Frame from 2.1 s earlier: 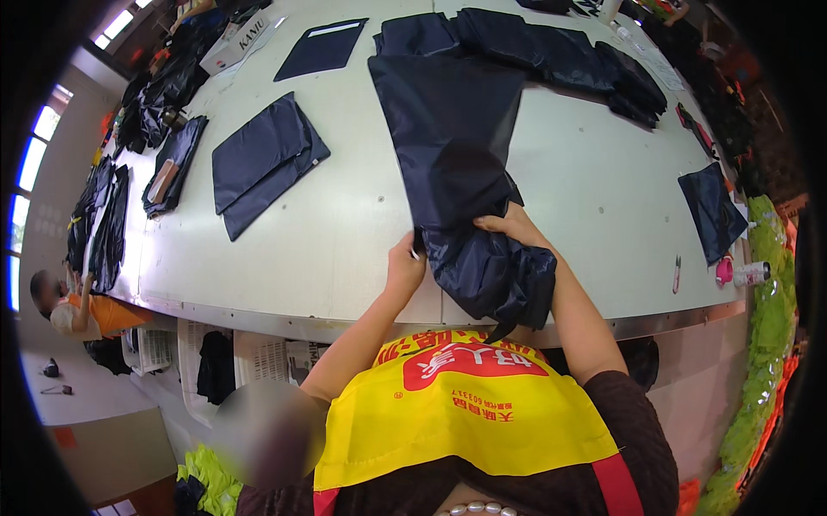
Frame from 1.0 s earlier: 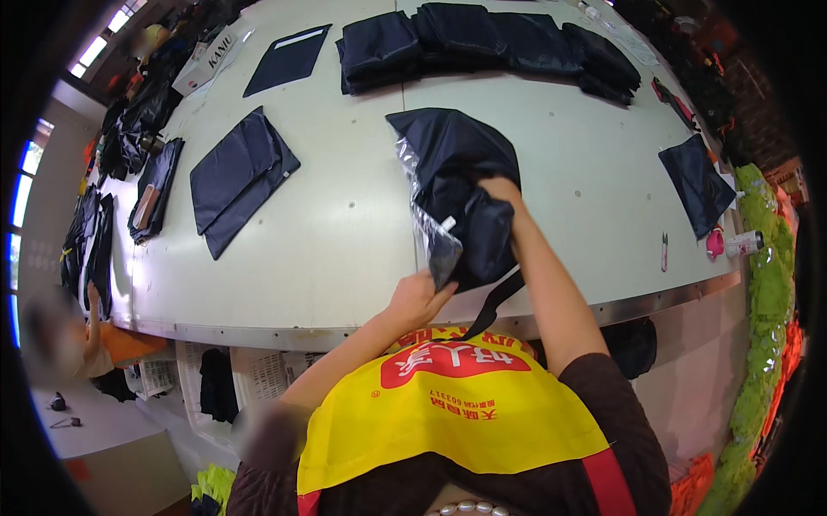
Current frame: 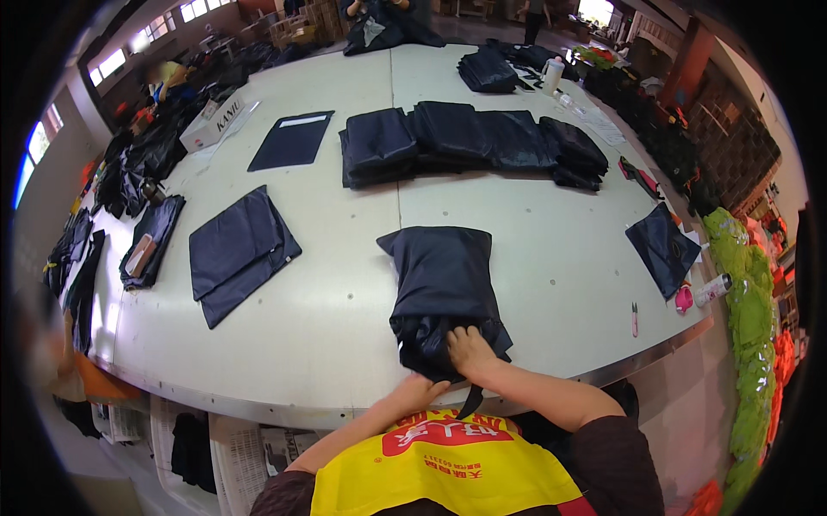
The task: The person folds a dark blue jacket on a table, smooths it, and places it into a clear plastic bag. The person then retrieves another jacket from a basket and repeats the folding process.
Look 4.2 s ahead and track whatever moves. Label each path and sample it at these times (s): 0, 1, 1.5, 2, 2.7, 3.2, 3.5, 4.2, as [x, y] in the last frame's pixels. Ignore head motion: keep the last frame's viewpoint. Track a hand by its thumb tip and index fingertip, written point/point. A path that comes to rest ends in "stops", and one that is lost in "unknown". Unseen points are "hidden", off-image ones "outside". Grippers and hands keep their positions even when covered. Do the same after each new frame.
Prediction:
dark blue pouch with clear HIMALAYA front: [445, 284] [437, 291] [432, 287] [431, 291] [437, 293] [430, 287] [431, 286] [428, 279]
folded dark blue jacket: [437, 341] [447, 331] hidden hidden hidden [430, 327] [428, 331] [412, 312]
left hand: [447, 389]/[439, 390] [437, 324]/[436, 317] [457, 330]/[451, 326] [458, 343]/[450, 328] [412, 334]/[415, 326] [435, 374]/[432, 369] [414, 376]/[419, 367] [409, 347]/[401, 341]
right hand: [457, 357]/[456, 348] [408, 346]/[407, 340] [424, 302]/[425, 295] [426, 281]/[427, 275] [447, 369]/[439, 333] [442, 332]/[436, 318] [448, 352]/[427, 320] [441, 315]/[419, 287]

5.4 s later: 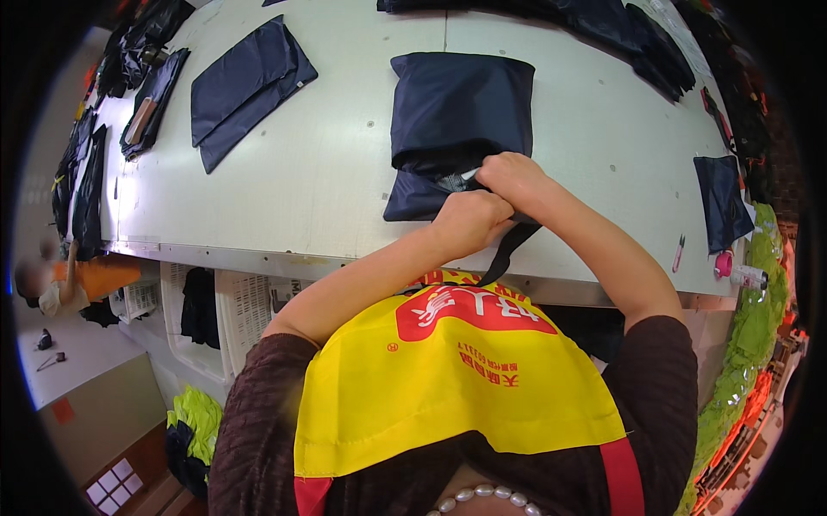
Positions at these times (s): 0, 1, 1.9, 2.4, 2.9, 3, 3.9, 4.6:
dark blue pouch with clear HIMALAYA front: [460, 126] [462, 136] [460, 141] [463, 152] [471, 156] [467, 154] [465, 163] [462, 161]
left hand: [507, 225]/[502, 217] [451, 176]/[444, 172] [452, 183]/[446, 181] [384, 159]/[422, 170] [460, 199]/[445, 164] [473, 218]/[476, 195] [414, 197]/[411, 189] [439, 179]/[423, 135]
right hand: [495, 184]/[493, 184] [533, 167]/[540, 143] [515, 175]/[526, 179] [439, 200]/[439, 194] [478, 199]/[487, 203] [478, 198]/[487, 200] [511, 236]/[498, 200] [558, 157]/[563, 149]

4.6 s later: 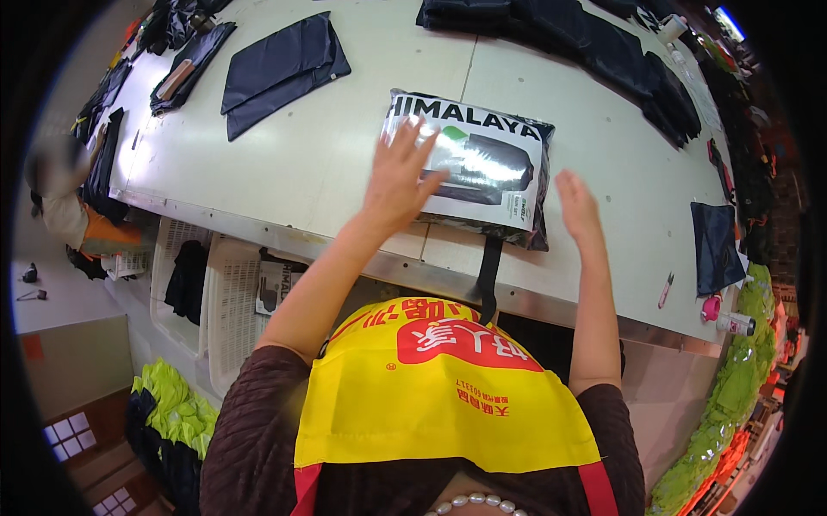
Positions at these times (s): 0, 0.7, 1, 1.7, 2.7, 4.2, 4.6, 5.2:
dark blue pouch with clear HIMALAYA front: [468, 165] [462, 157] [453, 169] [259, 326] [232, 354] hidden hidden hidden
dark blue hooded jacket: hidden hidden hidden hidden hidden [566, 377] [590, 429] outside
left hand: [444, 174]/[436, 132] [425, 165]/[400, 138] [382, 208]/[367, 205] [251, 374]/[266, 373] [311, 332]/[310, 325] [562, 320]/[585, 289] [554, 336]/[560, 334] [567, 409]/[564, 413]
right hand: [557, 175]/[563, 172] [503, 198]/[521, 166] [531, 186]/[532, 183] [259, 310]/[262, 292] [356, 345]/[366, 348] [552, 354]/[552, 342] [594, 457]/[594, 443] outside

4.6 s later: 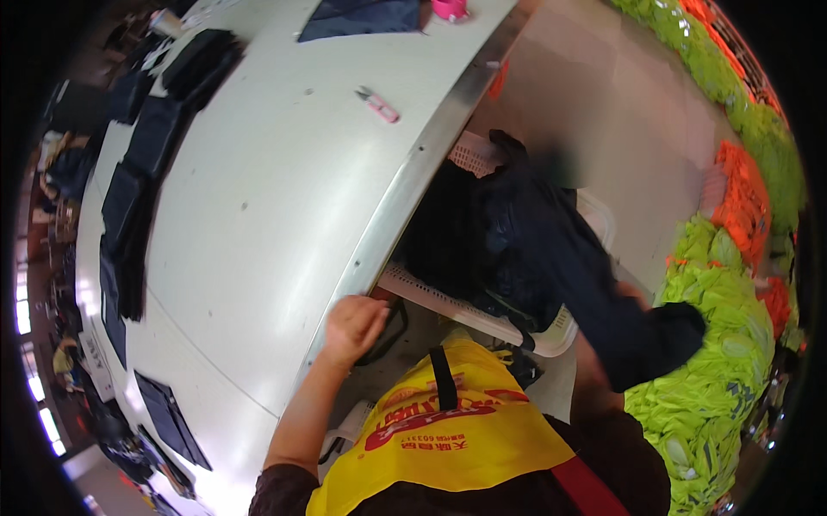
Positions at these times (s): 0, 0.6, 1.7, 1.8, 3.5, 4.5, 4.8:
dark blue hooded jacket: [569, 264] outside [376, 506] [380, 502] [196, 487] [235, 365] [243, 356]
left hand: [384, 311]/[382, 305] [482, 336]/[500, 325] outside outside [181, 503]/[167, 488] [254, 452]/[256, 453] [258, 452]/[257, 456]

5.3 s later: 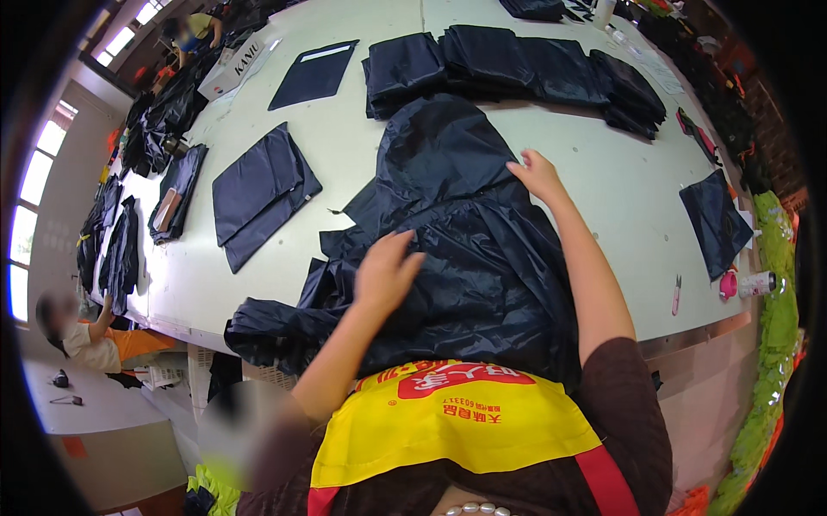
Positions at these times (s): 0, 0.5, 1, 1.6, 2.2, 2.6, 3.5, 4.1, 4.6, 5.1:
dark blue hooded jacket: [452, 264] [440, 254] [454, 281] [459, 281] [457, 276] [458, 276] [428, 299] [420, 303] [428, 299] [421, 300]
pink thread snips: [676, 295] [676, 295] [676, 295] [676, 295] [676, 295] [676, 295] [676, 295] [678, 297] [665, 274] [484, 298]
left hand: [418, 257]/[406, 234] [454, 269]/[440, 232] [399, 333]/[404, 309] [461, 235]/[455, 224] [483, 212]/[478, 208] [469, 194]/[471, 198] [435, 248]/[419, 248] [421, 274]/[411, 275] [434, 272]/[437, 275] [425, 272]/[428, 279]
right hand: [508, 166]/[523, 153] [454, 130]/[462, 120] [505, 331]/[497, 310] [523, 153]/[521, 175] [596, 166]/[590, 166] [530, 173]/[532, 174] [479, 259]/[470, 255] [675, 292]/[692, 298] [669, 276]/[659, 268] [488, 275]/[471, 308]

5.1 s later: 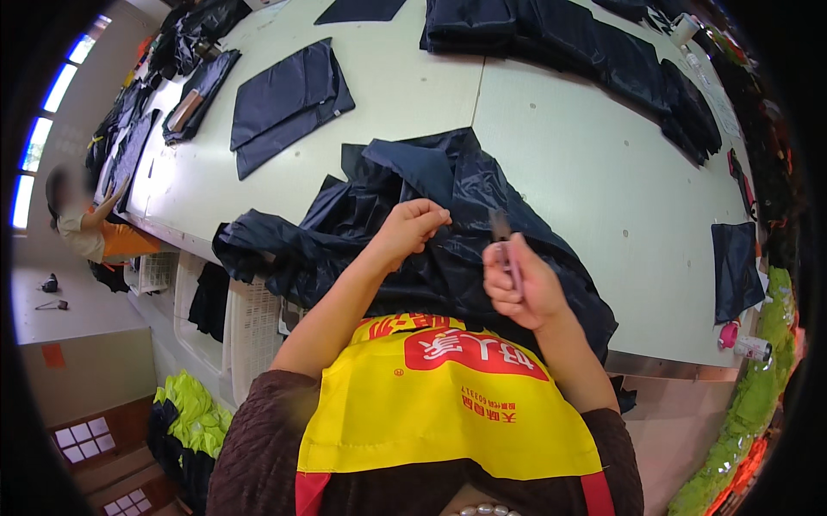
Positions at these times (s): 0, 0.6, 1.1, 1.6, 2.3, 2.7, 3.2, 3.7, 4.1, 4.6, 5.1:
pink thread snips: [509, 255] [463, 243] [464, 237] [562, 204] [700, 495] hidden hidden hidden hidden hidden [605, 204]
left hand: [446, 214]/[447, 223] [448, 220]/[448, 230] [453, 224]/[451, 234] [351, 308]/[352, 308] [415, 252]/[405, 220] [415, 253]/[410, 217] [437, 372]/[437, 363] [427, 377]/[424, 371] [374, 260]/[376, 240] [380, 213]/[367, 187] [415, 175]/[421, 155]
right hand: [516, 233]/[490, 263] [476, 234]/[456, 260] [473, 225]/[458, 251] [551, 209]/[547, 213] outside [487, 261]/[492, 251] [502, 263]/[504, 253] [504, 265]/[506, 251] [504, 258]/[509, 244] [568, 208]/[568, 194] [595, 193]/[586, 197]

